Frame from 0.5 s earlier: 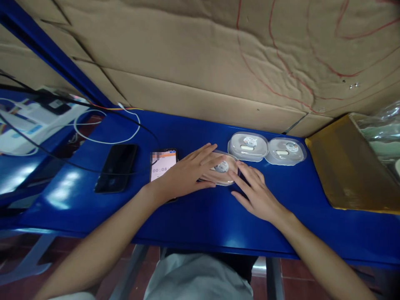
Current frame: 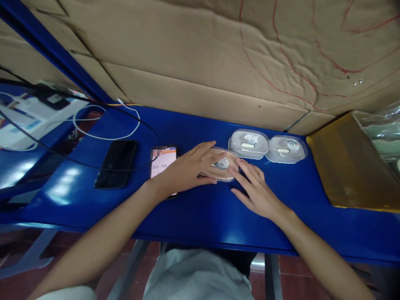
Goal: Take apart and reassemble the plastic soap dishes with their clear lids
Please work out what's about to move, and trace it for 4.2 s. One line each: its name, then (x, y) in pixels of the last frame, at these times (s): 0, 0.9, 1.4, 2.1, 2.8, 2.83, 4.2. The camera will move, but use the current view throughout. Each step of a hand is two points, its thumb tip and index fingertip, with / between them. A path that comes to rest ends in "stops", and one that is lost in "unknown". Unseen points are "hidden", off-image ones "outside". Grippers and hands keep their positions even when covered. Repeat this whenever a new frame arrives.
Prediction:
peach soap dish with clear lid: (221, 165) (222, 167) (222, 168) (206, 143) (203, 139) (204, 138) (209, 141)
clear lid with sticker: (249, 142) (249, 142) (249, 142) (249, 142) (249, 142) (249, 142) (246, 152)
grey slotted soap dish tray: (248, 146) (248, 146) (248, 146) (248, 146) (248, 146) (248, 146) (245, 155)
left hand: (216, 181)/(226, 156) (216, 183)/(225, 155) (216, 184)/(225, 157) (205, 156)/(200, 135) (206, 159)/(210, 141) (207, 161)/(212, 143) (207, 169)/(217, 147)
right hand: (235, 189)/(230, 168) (235, 188)/(232, 166) (235, 187)/(232, 165) (246, 175)/(247, 155) (250, 171)/(253, 150) (249, 171)/(253, 150) (251, 173)/(252, 159)

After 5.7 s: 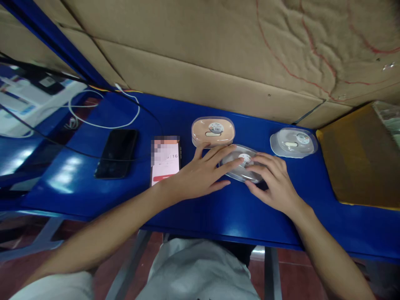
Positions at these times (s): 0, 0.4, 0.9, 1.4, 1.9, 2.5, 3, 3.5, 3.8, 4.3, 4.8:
clear lid with sticker: (242, 161) (238, 173) (248, 152) (248, 150) (251, 132) stops
grey slotted soap dish tray: (241, 165) (236, 177) (237, 177) (238, 178) (238, 169) (249, 159) (249, 155) (249, 154) (251, 155) stops
cream soap dish base: hidden (236, 190) (237, 180) (238, 181) (236, 187) (237, 179) (236, 181) (234, 185) stops
left hand: (228, 179)/(243, 160) (229, 193)/(244, 162) (228, 191)/(235, 171) (227, 192)/(232, 179) (233, 189)/(238, 167) (231, 184)/(237, 170) (224, 193)/(238, 175) (219, 198)/(233, 177) (220, 199)/(236, 173) (220, 196)/(237, 171) (224, 197)/(240, 169)
right hand: (248, 181)/(246, 170) (244, 192)/(241, 179) (254, 169)/(252, 160) (260, 164)/(254, 156) (242, 188)/(236, 177) (249, 175)/(246, 168) (251, 170)/(249, 163) (251, 170)/(250, 160) (250, 170)/(253, 151) (252, 170)/(251, 152) (254, 169)/(255, 150)

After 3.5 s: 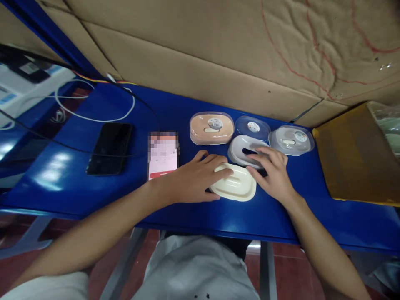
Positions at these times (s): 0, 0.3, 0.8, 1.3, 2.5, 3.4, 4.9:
grey slotted soap dish tray: (249, 152) (250, 153) (250, 152) (252, 153) (253, 153) (252, 144) (239, 159)
cream soap dish base: (233, 182) (234, 184) (234, 182) (237, 182) (236, 179) (235, 173) (230, 174)
left hand: (218, 195)/(232, 174) (219, 196)/(235, 170) (219, 193)/(236, 168) (223, 194)/(240, 166) (222, 192)/(237, 169) (222, 186)/(233, 164) (226, 179)/(232, 137)
right hand: (250, 167)/(249, 157) (249, 167)/(252, 148) (251, 167)/(251, 150) (253, 167)/(254, 147) (254, 167)/(257, 145) (260, 160)/(258, 152) (247, 177)/(243, 158)

